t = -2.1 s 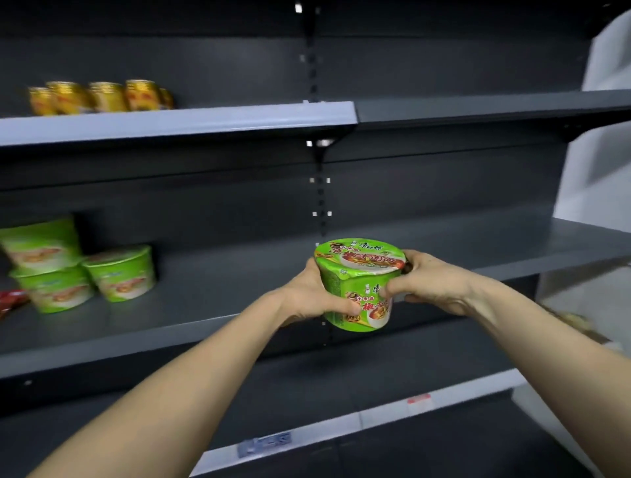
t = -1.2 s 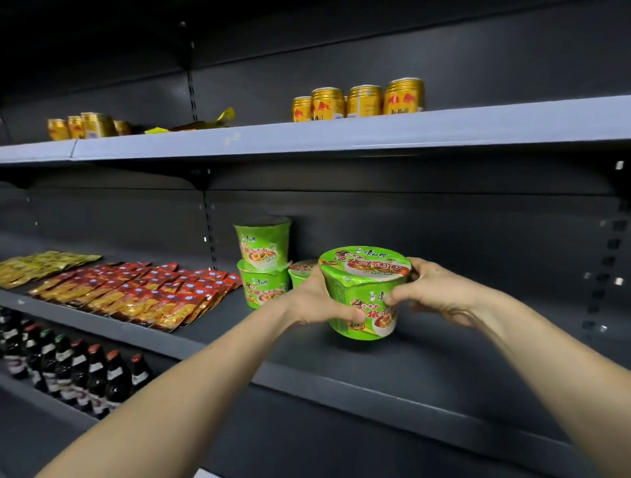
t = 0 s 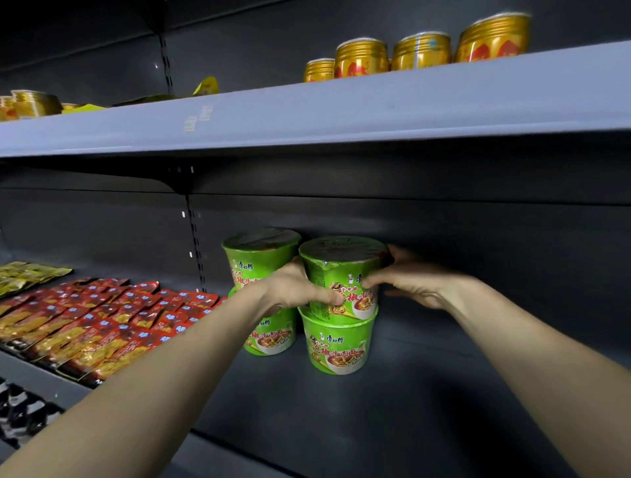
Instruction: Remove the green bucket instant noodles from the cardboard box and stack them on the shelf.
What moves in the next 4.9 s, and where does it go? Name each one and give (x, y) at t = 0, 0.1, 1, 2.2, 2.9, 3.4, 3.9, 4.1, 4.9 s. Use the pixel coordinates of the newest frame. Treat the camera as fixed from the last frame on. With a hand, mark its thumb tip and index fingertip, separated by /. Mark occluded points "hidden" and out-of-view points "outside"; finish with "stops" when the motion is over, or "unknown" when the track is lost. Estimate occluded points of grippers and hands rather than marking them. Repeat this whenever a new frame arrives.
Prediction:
left hand: (343, 303)/(332, 275) (341, 302)/(332, 278) (334, 311)/(318, 283) (314, 326)/(298, 295) (456, 410)/(444, 371) outside unknown
right hand: (359, 285)/(356, 253) (357, 287)/(355, 253) (336, 303)/(355, 273) (336, 331)/(371, 299) (458, 422)/(498, 409) unknown

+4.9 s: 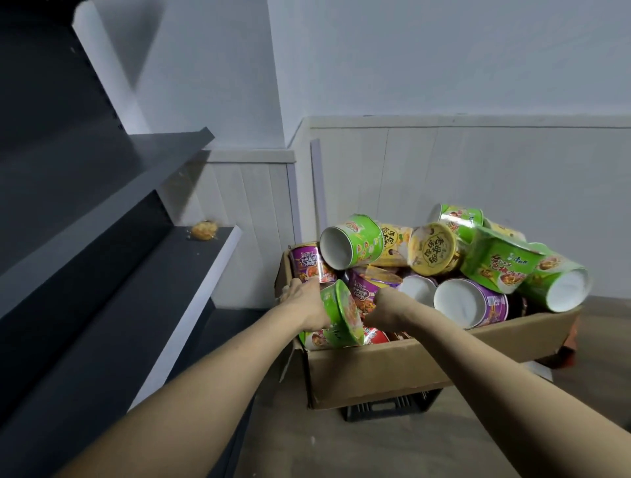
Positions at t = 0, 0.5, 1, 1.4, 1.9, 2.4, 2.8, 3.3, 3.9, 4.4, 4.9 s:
green instant noodle bucket: (335, 315) (331, 312) (331, 312) (328, 295) (302, 258) (229, 242) (22, 304) hidden hidden hidden hidden
left hand: (329, 324)/(315, 285) (334, 340)/(324, 279) (333, 339)/(324, 284) (330, 316)/(311, 284) (310, 278)/(285, 250) (251, 278)/(193, 243) (57, 369)/outside unknown
right hand: (369, 317)/(376, 322) (350, 350)/(359, 317) (351, 351)/(355, 321) (348, 308)/(345, 284) (323, 265)/(316, 234) (254, 270)/(240, 212) (84, 333)/(50, 245) unknown

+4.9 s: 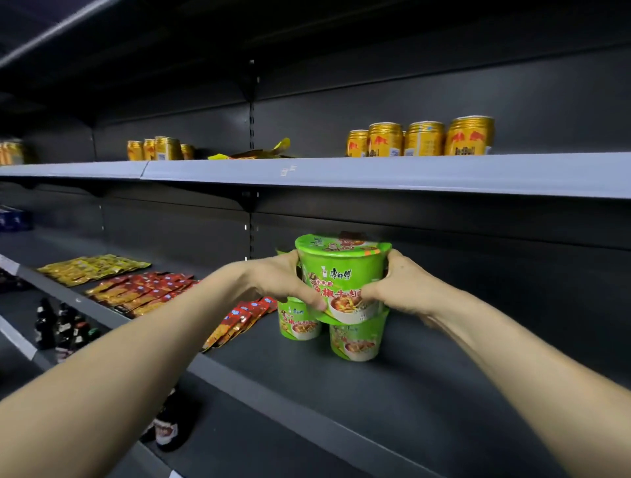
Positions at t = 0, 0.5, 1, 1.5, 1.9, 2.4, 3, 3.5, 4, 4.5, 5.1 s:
green instant noodle bucket: (342, 279) (306, 232) (309, 227) (311, 230) (306, 228) stops
left hand: (325, 314)/(320, 267) (283, 255)/(291, 246) (286, 239)/(296, 226) (288, 243)/(298, 229) (290, 240)/(294, 227) (287, 245)/(299, 231) (311, 278)/(312, 255) outside/(532, 446) unknown
right hand: (355, 293)/(368, 265) (304, 241)/(311, 231) (308, 231)/(315, 222) (310, 236)/(315, 225) (288, 243)/(308, 227) (285, 246)/(312, 233) (325, 283)/(344, 270) outside unknown

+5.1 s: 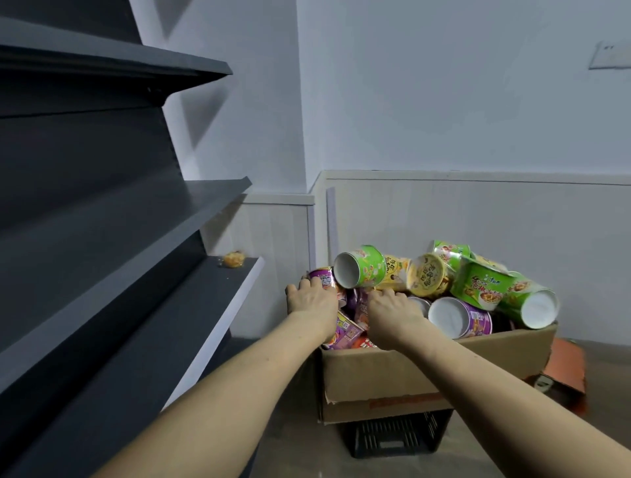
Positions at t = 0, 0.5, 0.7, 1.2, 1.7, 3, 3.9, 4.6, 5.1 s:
green instant noodle bucket: (360, 267) (360, 267) (364, 264) (357, 273) (356, 278) (282, 249) outside hidden hidden
left hand: (325, 321)/(327, 289) (351, 284)/(345, 260) (360, 270)/(352, 249) (365, 258)/(348, 253) (379, 261)/(356, 268) (308, 257)/(268, 238) outside unknown
right hand: (374, 317)/(373, 297) (376, 291)/(386, 275) (374, 281)/(386, 268) (377, 280)/(380, 277) (373, 283)/(370, 287) (302, 247)/(293, 235) (31, 414)/outside unknown

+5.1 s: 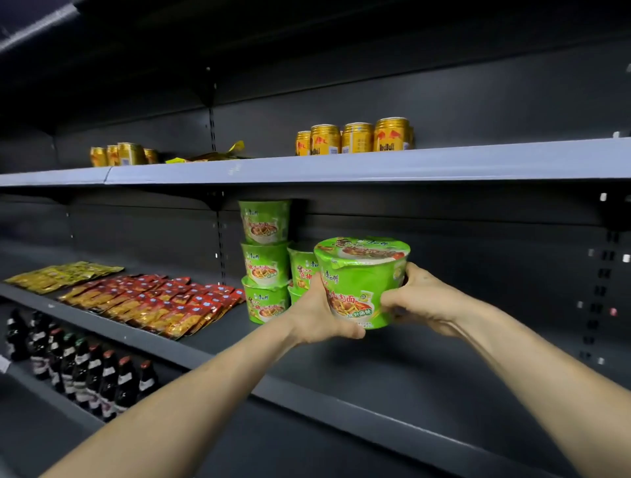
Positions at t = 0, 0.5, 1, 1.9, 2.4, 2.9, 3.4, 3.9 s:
green instant noodle bucket: (361, 282) (329, 239) (312, 219) (311, 224) stops
left hand: (361, 333)/(339, 282) (337, 278)/(311, 246) (326, 247)/(304, 234) (314, 258)/(299, 233) (312, 257)/(292, 222) (310, 258)/(292, 223) (313, 260)/(296, 232) (297, 259)/(286, 250)
right hand: (378, 306)/(375, 278) (329, 251)/(337, 244) (315, 234)/(311, 223) (314, 242)/(311, 231) (306, 246)/(319, 241) (314, 258)/(320, 247) (298, 242)/(317, 235) (316, 249)/(342, 245)

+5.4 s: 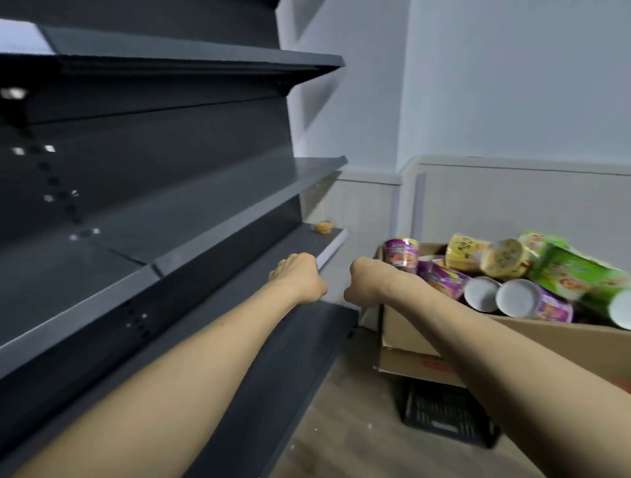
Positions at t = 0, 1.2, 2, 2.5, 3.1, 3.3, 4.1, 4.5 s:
green instant noodle bucket: (569, 273) (569, 273) (571, 269) (568, 264) (506, 223) (467, 216) (257, 223) (95, 255)
left hand: (319, 285)/(313, 273) (524, 270)/(510, 242) (564, 285)/(530, 255) (577, 278)/(533, 252) (510, 244)/(473, 216) (471, 236)/(436, 208) (267, 256)/(224, 222) (107, 300)/(43, 259)
right hand: (351, 289)/(351, 282) (565, 271)/(574, 269) (583, 287)/(585, 279) (589, 277)/(589, 271) (522, 233)/(522, 221) (481, 225)/(474, 212) (279, 234)/(272, 208) (132, 265)/(125, 232)

